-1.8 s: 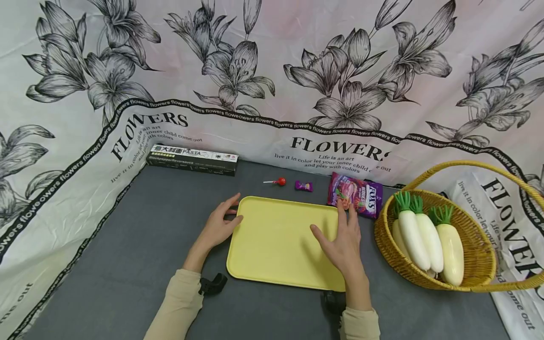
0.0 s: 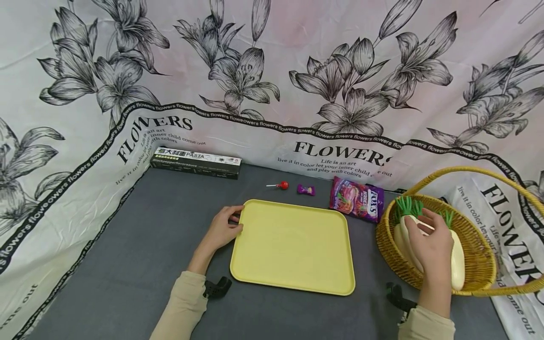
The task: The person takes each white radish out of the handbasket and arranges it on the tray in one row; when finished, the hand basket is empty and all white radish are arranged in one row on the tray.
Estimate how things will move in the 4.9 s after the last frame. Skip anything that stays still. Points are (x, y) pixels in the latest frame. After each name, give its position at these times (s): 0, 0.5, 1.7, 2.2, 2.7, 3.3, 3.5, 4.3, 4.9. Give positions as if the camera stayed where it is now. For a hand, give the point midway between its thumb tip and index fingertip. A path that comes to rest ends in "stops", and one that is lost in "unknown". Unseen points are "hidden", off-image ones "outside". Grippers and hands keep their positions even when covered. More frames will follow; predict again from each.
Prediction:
white radish with green leaves: (411, 240) (413, 240) (410, 227) (374, 221) (335, 221) (300, 226) (290, 228) (262, 238) (254, 243)
right hand: (418, 212) (419, 226) (420, 214) (390, 206) (349, 207) (314, 212) (303, 214) (272, 222) (262, 226)

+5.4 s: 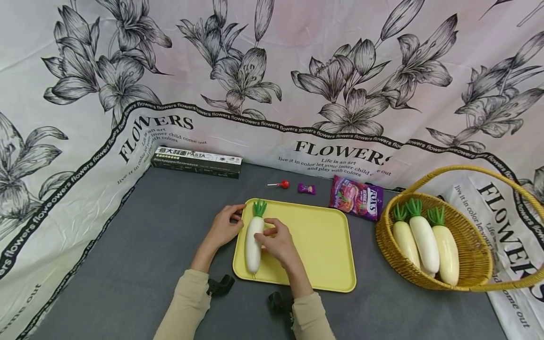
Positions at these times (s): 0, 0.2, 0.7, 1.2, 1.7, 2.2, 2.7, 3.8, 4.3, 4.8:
right hand: (263, 226) (264, 226) (263, 227) (264, 227) (282, 220) (311, 213) (348, 208) (446, 213) (462, 222) (453, 236)

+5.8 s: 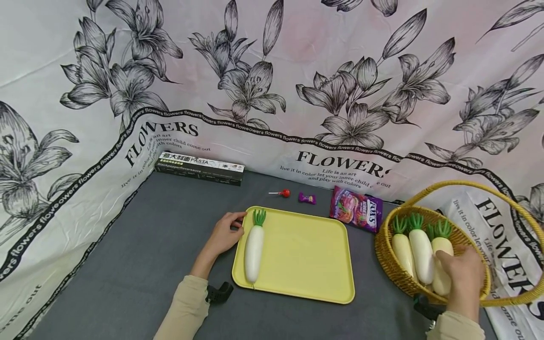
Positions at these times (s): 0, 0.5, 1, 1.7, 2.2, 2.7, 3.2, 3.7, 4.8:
cream-colored radish with green leaves: (442, 264) (433, 247) (398, 239) (342, 232) (308, 236) (281, 245) (268, 251) stops
right hand: (451, 248) (444, 234) (411, 227) (355, 217) (319, 221) (292, 229) (277, 233) (274, 235) (299, 227)

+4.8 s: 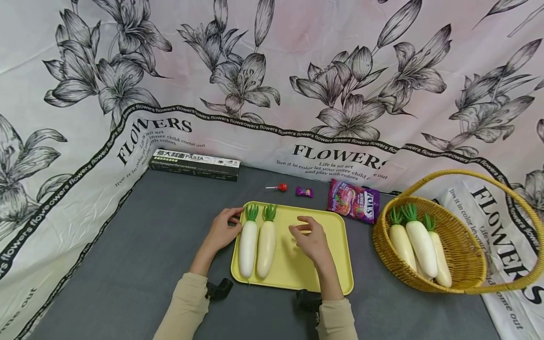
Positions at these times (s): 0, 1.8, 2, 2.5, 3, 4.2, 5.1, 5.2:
white radish with green leaves: (422, 247) (422, 247) (424, 250) (425, 247) (409, 230) (299, 240) (283, 251) (282, 251)
right hand: (296, 222) (429, 222) (426, 231) (429, 231) (417, 216) (308, 224) (289, 234) (289, 234)

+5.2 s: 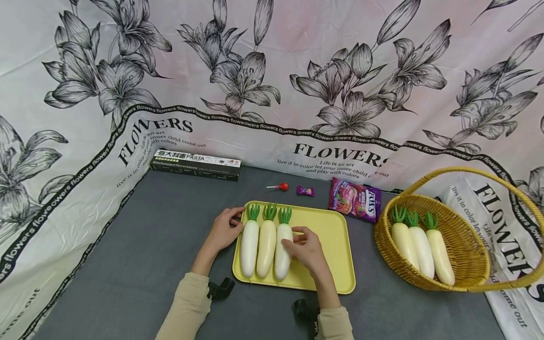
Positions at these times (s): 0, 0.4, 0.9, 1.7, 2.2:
right hand: (290, 233) (296, 231) (317, 223) (351, 215) (389, 208)

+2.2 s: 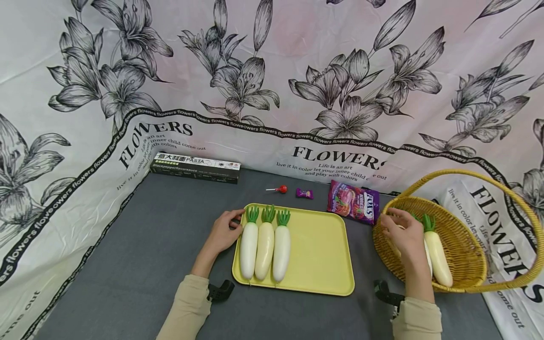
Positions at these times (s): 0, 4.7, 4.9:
cream-colored radish with green leaves: (438, 257) (424, 237) (418, 237)
right hand: (387, 209) (435, 224) (430, 225)

